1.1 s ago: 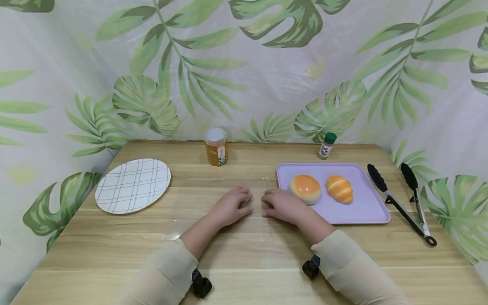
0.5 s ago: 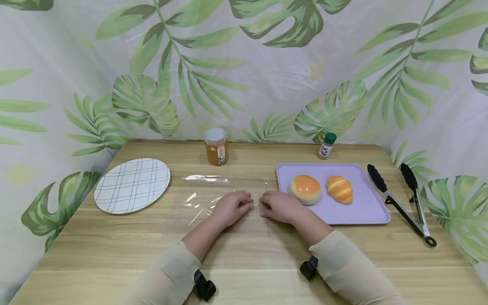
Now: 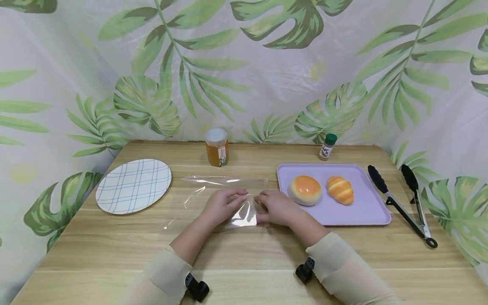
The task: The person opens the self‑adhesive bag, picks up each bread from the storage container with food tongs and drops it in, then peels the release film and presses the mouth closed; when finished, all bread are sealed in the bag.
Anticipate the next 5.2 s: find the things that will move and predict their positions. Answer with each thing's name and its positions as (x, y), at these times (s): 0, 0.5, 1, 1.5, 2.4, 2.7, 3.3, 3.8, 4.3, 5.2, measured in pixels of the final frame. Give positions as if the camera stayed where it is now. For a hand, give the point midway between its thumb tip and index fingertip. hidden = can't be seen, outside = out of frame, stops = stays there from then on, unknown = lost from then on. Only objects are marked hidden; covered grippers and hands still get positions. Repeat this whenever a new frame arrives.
striped croissant bread: (340, 190) (340, 190) (340, 190) (340, 190) (340, 190) (340, 190) (340, 190) (340, 190) (340, 190) (316, 180)
black-tipped metal food tongs: (407, 208) (407, 208) (407, 208) (407, 208) (407, 208) (408, 206) (407, 204) (384, 205) (378, 210) (359, 204)
left hand: (238, 195) (234, 189) (236, 193) (224, 183) (222, 182) (224, 185) (227, 185) (227, 184) (227, 185) (234, 191)
right hand: (245, 207) (242, 208) (237, 207) (263, 191) (393, 193) (396, 200) (394, 200) (377, 207) (372, 213) (353, 208)

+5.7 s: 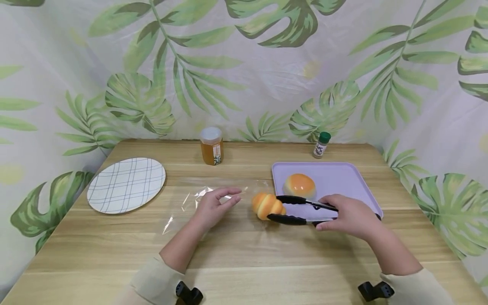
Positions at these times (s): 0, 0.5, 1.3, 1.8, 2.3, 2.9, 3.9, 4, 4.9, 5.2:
clear plastic self-adhesive bag: (218, 208) (220, 209) (222, 209) (221, 209) (221, 211) (217, 212) (212, 214) (211, 214) (205, 211) (205, 211)
striped croissant bread: (268, 207) (239, 215) (230, 214) (219, 212) (207, 210) (202, 212) (191, 211) stops
black-tipped metal food tongs: (313, 213) (279, 213) (264, 210) (258, 210) (256, 211) (251, 210) (247, 211) (250, 210) (307, 203) (326, 199)
left hand: (233, 194) (238, 198) (238, 197) (240, 199) (242, 199) (243, 199) (239, 199) (238, 198) (231, 192) (232, 193)
right hand: (308, 214) (274, 213) (261, 212) (256, 211) (253, 212) (249, 210) (240, 211) (242, 210) (298, 202) (319, 200)

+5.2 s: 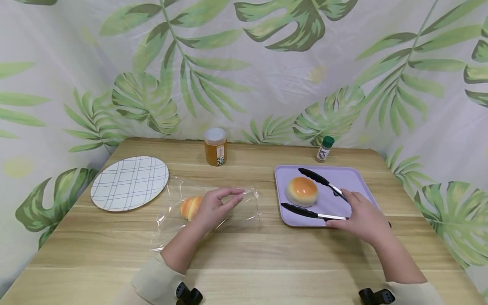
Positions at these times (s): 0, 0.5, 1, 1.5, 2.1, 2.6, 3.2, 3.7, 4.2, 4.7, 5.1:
round bun: (302, 191) (302, 191) (301, 192) (287, 195) (262, 207) (243, 210) (237, 211) stops
black-tipped metal food tongs: (329, 202) (339, 206) (340, 208) (329, 210) (302, 212) (282, 212) (277, 214) (281, 214) (316, 210) (366, 202) (393, 201)
right hand: (323, 204) (332, 209) (332, 209) (322, 209) (298, 212) (277, 212) (272, 213) (277, 212) (313, 210) (360, 204) (384, 199)

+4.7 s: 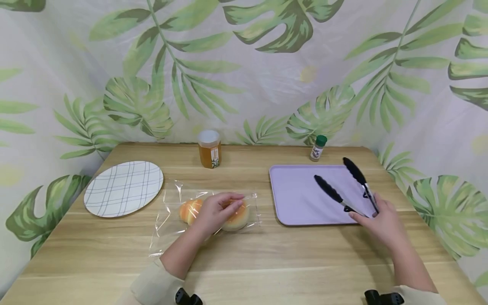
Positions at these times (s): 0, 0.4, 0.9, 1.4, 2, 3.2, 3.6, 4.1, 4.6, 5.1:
clear plastic self-adhesive bag: (206, 215) (206, 215) (206, 215) (207, 215) (207, 216) (204, 216) (204, 217) (206, 228) (210, 231) (211, 231)
striped croissant bread: (193, 212) (193, 212) (193, 212) (193, 212) (193, 212) (190, 217) (190, 217) (200, 231) stops
round bun: (234, 215) (234, 215) (234, 215) (234, 215) (234, 215) (230, 204) (232, 204) (227, 206) stops
black-tipped metal food tongs: (358, 199) (385, 196) (394, 201) stops
left hand: (236, 199) (236, 200) (236, 200) (236, 200) (235, 197) (231, 188) (231, 188) (214, 183) (207, 182) (212, 185)
right hand: (353, 201) (377, 195) (386, 197) (386, 197) (341, 180) (237, 211) (237, 210) (242, 208) stops

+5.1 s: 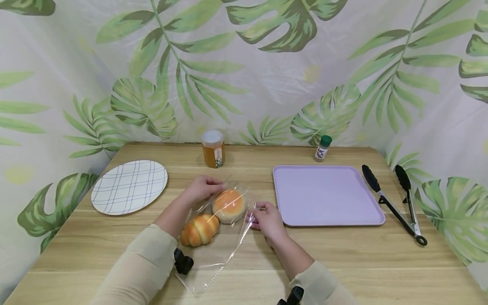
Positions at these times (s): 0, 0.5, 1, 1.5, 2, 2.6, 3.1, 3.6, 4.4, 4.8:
clear plastic self-adhesive bag: (213, 230) (214, 230) (212, 227) (229, 203) (241, 181) (243, 179) (245, 212) stops
striped croissant bread: (200, 230) (200, 231) (205, 228) (222, 211) (229, 199) (236, 207) (244, 239) stops
round bun: (229, 206) (229, 206) (231, 201) (240, 185) (243, 183) (247, 181) (250, 203) (250, 202) (253, 200) (254, 200)
left hand: (215, 185) (212, 188) (202, 176) (199, 166) (198, 159) (192, 158) (197, 177) (200, 172) (209, 159) (214, 159)
right hand: (245, 207) (244, 207) (247, 201) (260, 180) (267, 163) (277, 160) (270, 174) (269, 171) (274, 170) (275, 164)

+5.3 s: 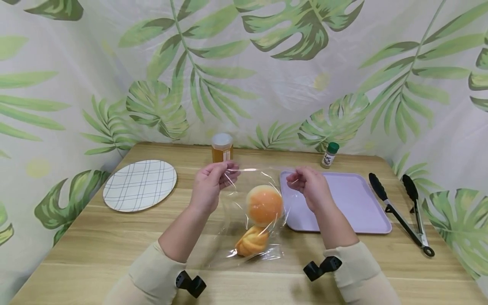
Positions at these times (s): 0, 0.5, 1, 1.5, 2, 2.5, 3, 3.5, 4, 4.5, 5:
left hand: (223, 165) (227, 162) (235, 163) (236, 165) stops
right hand: (286, 172) (282, 165) (238, 164) (235, 161) (237, 162) (240, 161) (240, 160) (238, 161) (239, 162) (241, 160) (242, 158)

